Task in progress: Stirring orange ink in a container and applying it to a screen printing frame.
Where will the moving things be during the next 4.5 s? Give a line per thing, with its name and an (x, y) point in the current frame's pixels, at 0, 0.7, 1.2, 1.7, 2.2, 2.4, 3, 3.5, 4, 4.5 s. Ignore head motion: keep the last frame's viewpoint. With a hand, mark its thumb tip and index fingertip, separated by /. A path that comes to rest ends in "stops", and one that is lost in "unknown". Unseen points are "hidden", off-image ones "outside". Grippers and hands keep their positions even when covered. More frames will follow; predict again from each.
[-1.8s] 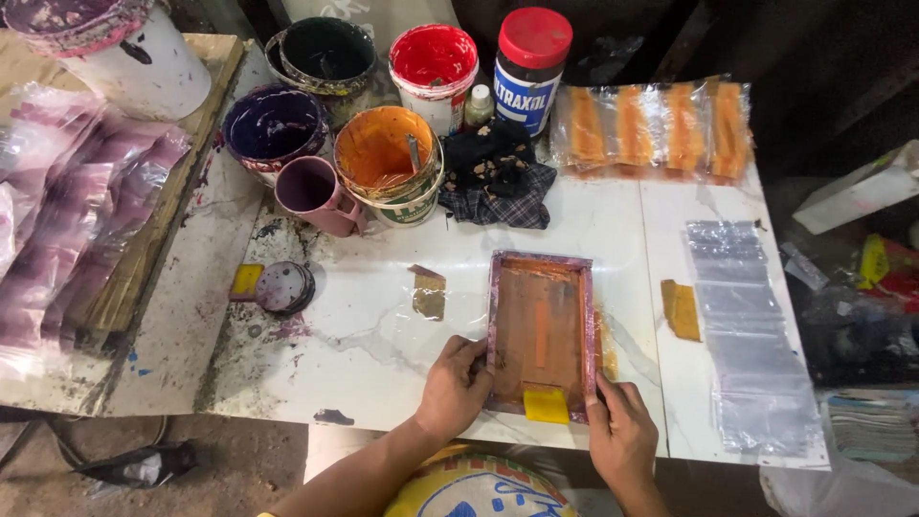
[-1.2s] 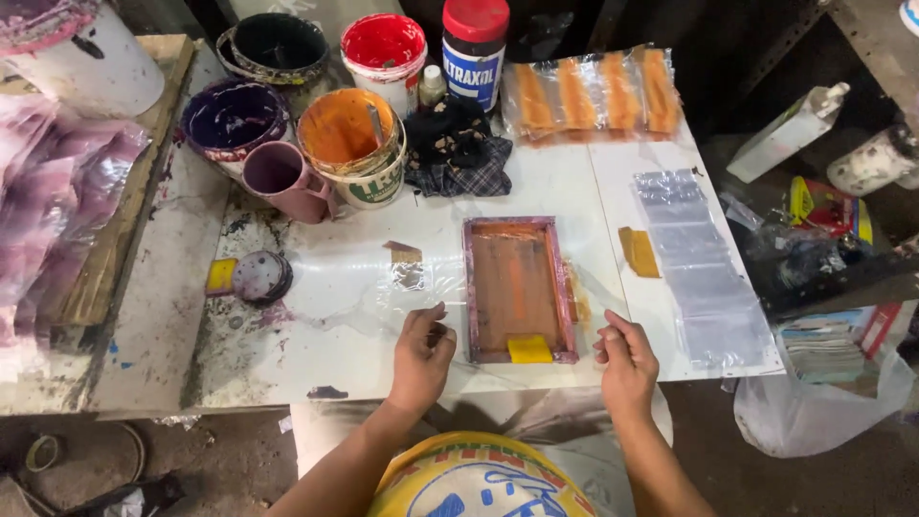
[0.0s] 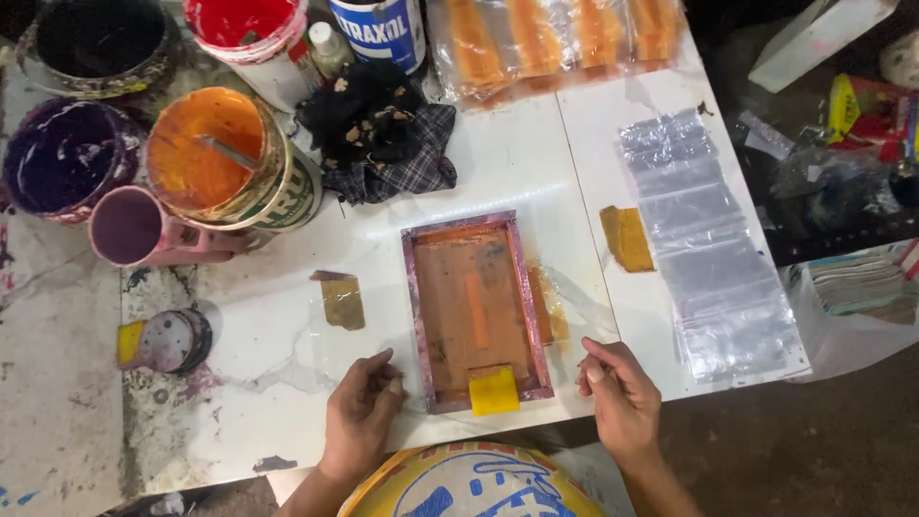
yellow squeegee: (492, 391) (492, 391) (492, 391) (492, 391) (492, 391) (492, 391) (492, 391) (492, 391) (487, 388) (489, 366)
left hand: (394, 385)/(392, 356) (417, 389)/(415, 364) (414, 388)/(415, 363) (417, 383)/(418, 353) (419, 383)/(418, 352) (419, 383)/(418, 352) (417, 382)/(420, 351) (416, 377)/(415, 345) (449, 404)/(426, 350) (459, 383)/(429, 321)
right hand: (590, 372)/(589, 344) (572, 376)/(565, 352) (559, 376)/(553, 359) (552, 377)/(549, 355) (553, 378)/(550, 355) (552, 377)/(550, 354) (554, 375)/(550, 352) (563, 359)/(557, 342) (490, 424)/(487, 389) (498, 376)/(487, 360)

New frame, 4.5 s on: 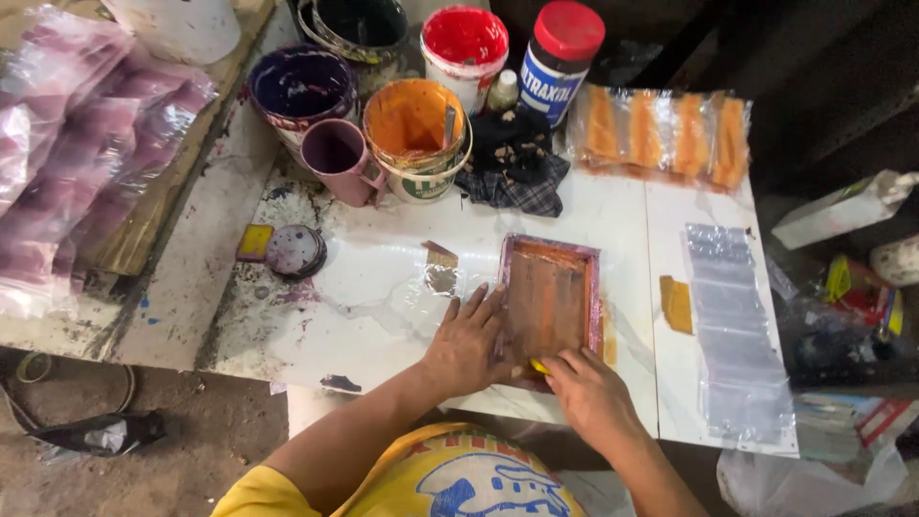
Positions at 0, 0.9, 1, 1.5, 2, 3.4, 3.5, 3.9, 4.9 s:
yellow squeegee: (543, 366) (557, 378) (562, 353) (569, 271) (571, 272) (540, 249) (543, 254) (536, 251) (555, 343)
left hand: (520, 369)/(507, 311) (517, 392)/(511, 315) (517, 390)/(507, 320) (520, 391)/(508, 319) (520, 383)/(505, 320) (519, 382)/(508, 305) (519, 382)/(508, 305) (517, 379)/(508, 304) (513, 386)/(508, 303)
right hand: (551, 376)/(543, 361) (588, 374)/(566, 376) (572, 349)/(561, 354) (567, 281)/(576, 279) (569, 281)/(575, 279) (552, 255)/(546, 255) (554, 257)/(549, 255) (547, 255)/(544, 254) (560, 356)/(556, 342)

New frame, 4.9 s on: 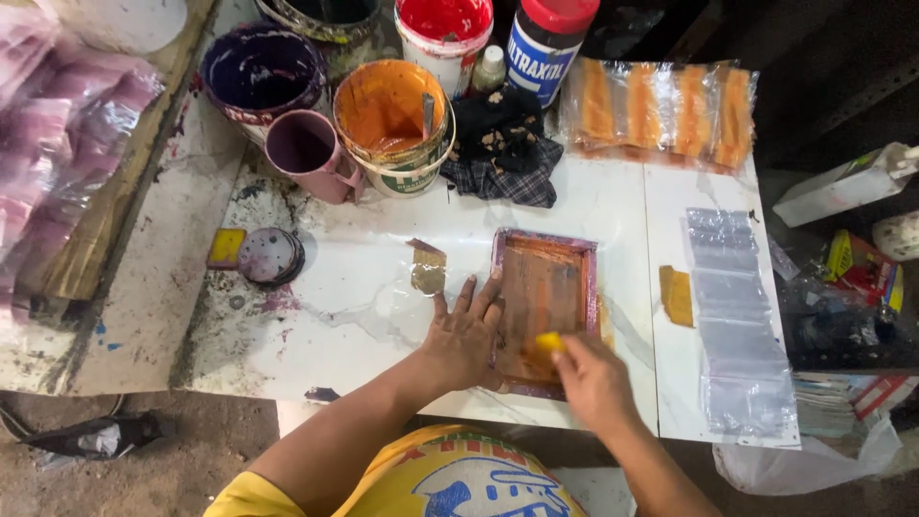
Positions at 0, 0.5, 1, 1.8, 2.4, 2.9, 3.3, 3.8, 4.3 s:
yellow squeegee: (550, 343) (552, 262) (559, 264) (513, 313) (555, 308) (549, 279) (558, 254) (542, 285) (534, 347)
right hand: (555, 357)/(551, 341) (550, 273)/(558, 270) (557, 275)/(569, 278) (524, 312)/(517, 320) (560, 323)/(563, 325) (548, 291)/(552, 279) (566, 264)/(566, 258) (548, 290)/(549, 296) (535, 364)/(534, 347)

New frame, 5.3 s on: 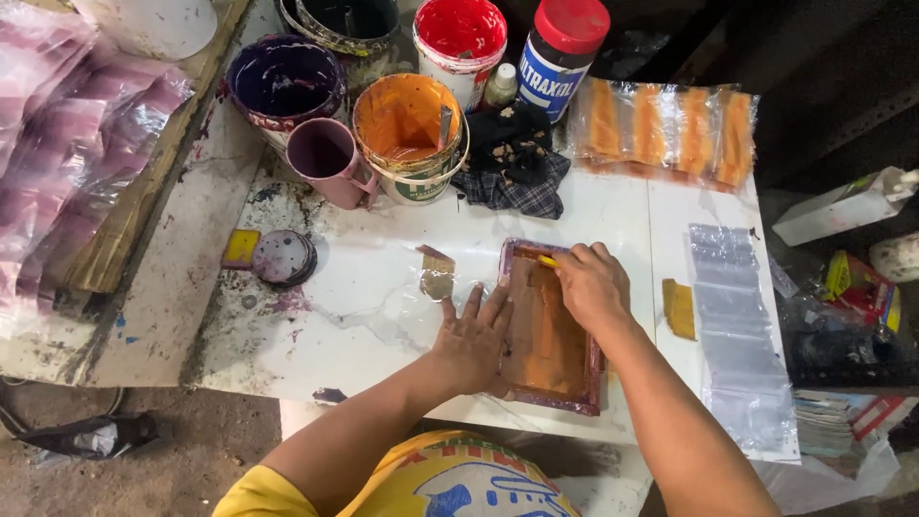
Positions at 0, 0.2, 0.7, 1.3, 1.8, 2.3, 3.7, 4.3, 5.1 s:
yellow squeegee: (549, 261) (547, 282) (538, 377) (551, 290) (554, 277) (547, 285) (558, 274) (545, 264) (543, 301)
right hand: (559, 268)/(558, 266) (556, 291)/(556, 291) (547, 387)/(543, 378) (553, 300)/(556, 292) (559, 289)/(561, 282) (557, 294)/(554, 288) (561, 282)/(566, 276) (554, 272)/(551, 267) (554, 311)/(547, 303)

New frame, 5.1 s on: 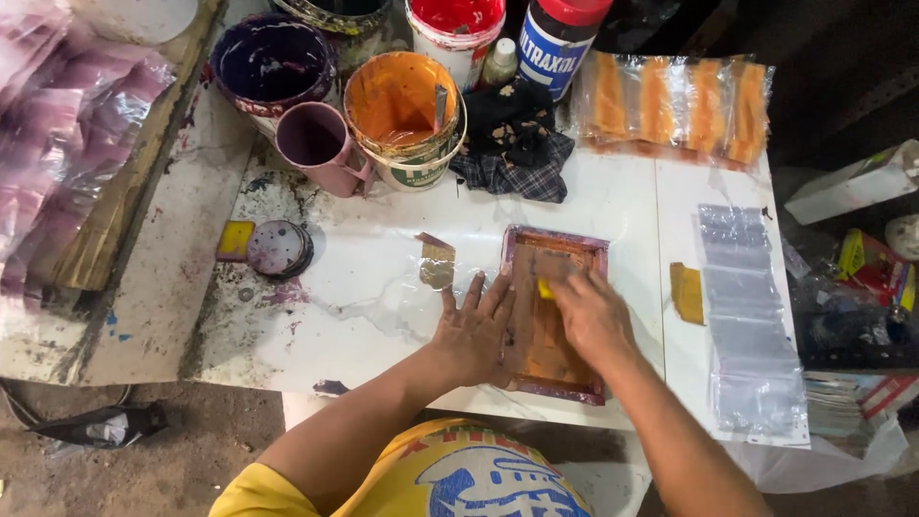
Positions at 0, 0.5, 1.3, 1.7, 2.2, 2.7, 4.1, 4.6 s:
yellow squeegee: (546, 289) (553, 351) (559, 259) (558, 255) (527, 255) (529, 379) (548, 259) (519, 311)
right hand: (557, 299)/(550, 290) (562, 363)/(552, 346) (565, 271)/(571, 265) (563, 267)/(566, 260) (535, 257)/(533, 261) (562, 381)/(539, 374) (554, 267)/(552, 266) (535, 315)/(523, 314)

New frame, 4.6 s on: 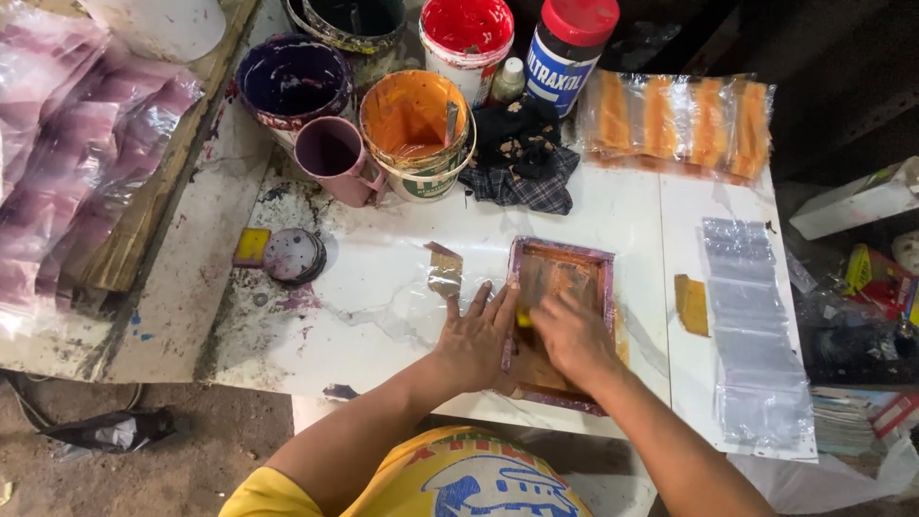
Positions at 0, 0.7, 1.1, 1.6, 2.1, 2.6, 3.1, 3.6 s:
yellow squeegee: (526, 319) (563, 338) (559, 290) (571, 258) (569, 333) (567, 367) (574, 353) (554, 386)
right hand: (541, 322)/(529, 322) (567, 349)/(566, 356) (560, 298)/(563, 288) (583, 265)/(580, 263) (580, 341)/(578, 346) (587, 384)/(578, 368) (585, 366)/(583, 355) (570, 396)/(567, 397)

